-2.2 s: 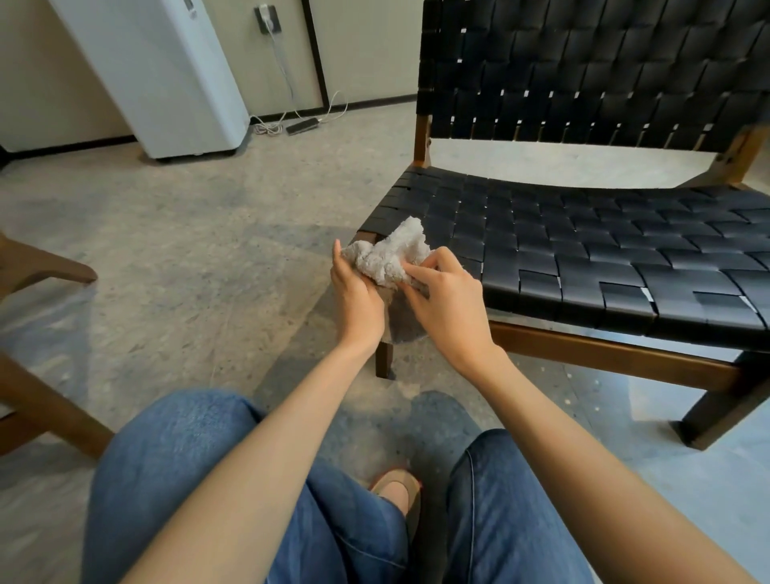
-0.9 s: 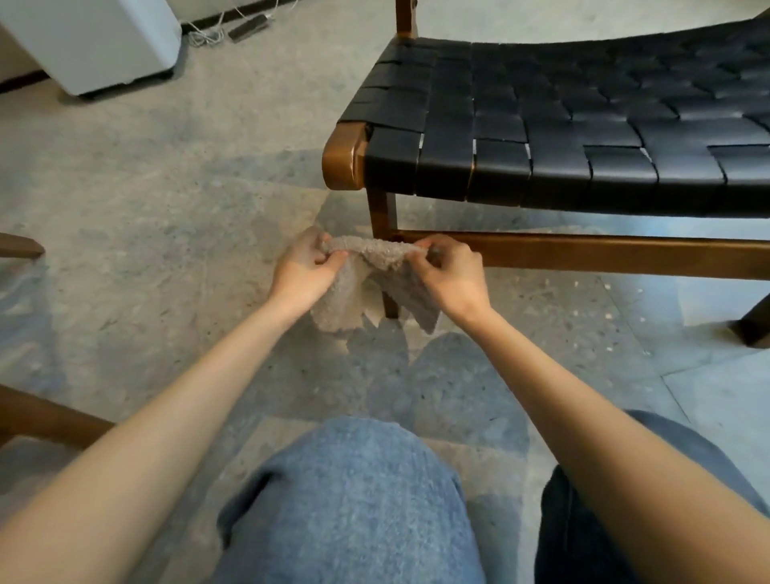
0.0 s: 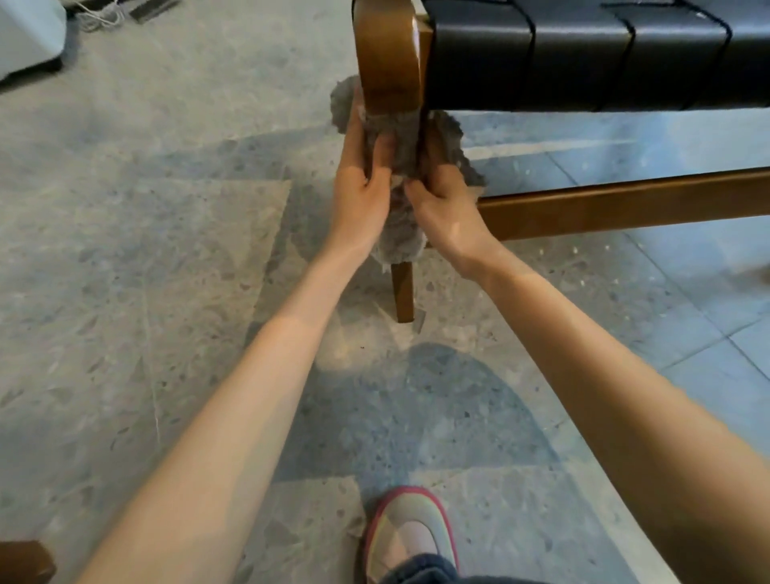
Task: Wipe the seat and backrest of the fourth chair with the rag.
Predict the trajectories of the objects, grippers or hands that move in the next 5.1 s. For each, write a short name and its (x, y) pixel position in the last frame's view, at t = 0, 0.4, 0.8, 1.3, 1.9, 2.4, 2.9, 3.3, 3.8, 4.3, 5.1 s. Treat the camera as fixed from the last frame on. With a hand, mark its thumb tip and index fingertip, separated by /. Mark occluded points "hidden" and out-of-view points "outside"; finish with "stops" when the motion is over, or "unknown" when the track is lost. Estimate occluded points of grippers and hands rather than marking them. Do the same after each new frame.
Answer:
gray textured rag: (398, 163) (404, 165) (421, 270) (435, 201) (457, 214) (508, 214) (712, 193) outside outside outside outside
left hand: (379, 137)/(364, 103) (386, 175)/(390, 157) (395, 277)/(390, 247) (445, 236)/(409, 189) unknown
right hand: (411, 181)/(397, 169) (412, 209)/(403, 176) (423, 291)/(422, 250) (482, 226)/(507, 174) (465, 234)/(454, 174) (519, 238)/(509, 181) (718, 212)/(737, 148) outside outside outside outside

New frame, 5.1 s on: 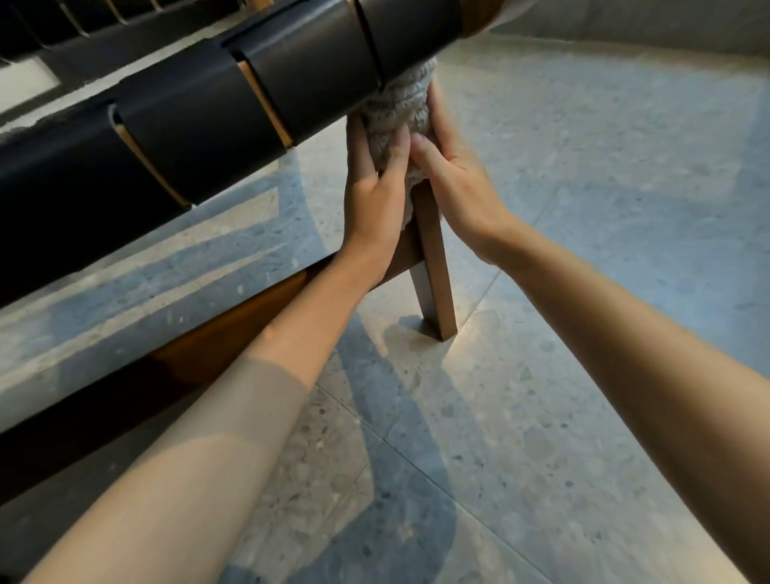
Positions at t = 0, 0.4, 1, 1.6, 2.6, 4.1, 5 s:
gray textured rag: (398, 120) (408, 194) (429, 271) (430, 270) (429, 290) hidden hidden
left hand: (402, 132)/(354, 102) (427, 233)/(396, 186) (450, 310)/(423, 268) (440, 292)/(409, 262) (441, 313)/(426, 286) unknown
right hand: (411, 136)/(422, 79) (443, 243)/(428, 188) (449, 297)/(437, 263) (447, 280)/(424, 235) (451, 315)/(428, 262) unknown

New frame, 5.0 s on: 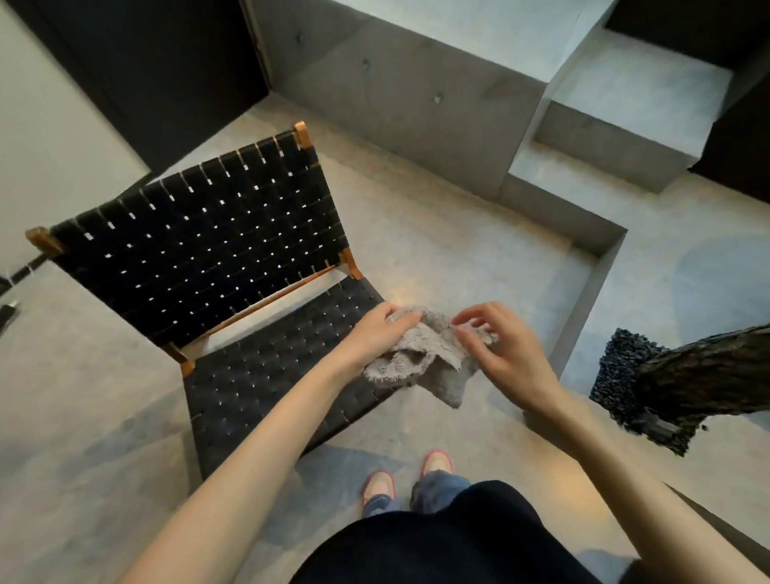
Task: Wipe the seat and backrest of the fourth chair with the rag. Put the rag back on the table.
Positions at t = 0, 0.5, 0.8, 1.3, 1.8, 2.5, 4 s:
gray textured rag: (428, 354) (555, 351) (574, 461) outside outside outside outside
left hand: (422, 309)/(412, 315) (557, 363)/(575, 342) (531, 383)/(555, 396) outside outside outside outside
right hand: (455, 331)/(454, 323) (578, 355)/(576, 354) (660, 494)/(651, 493) outside outside outside outside

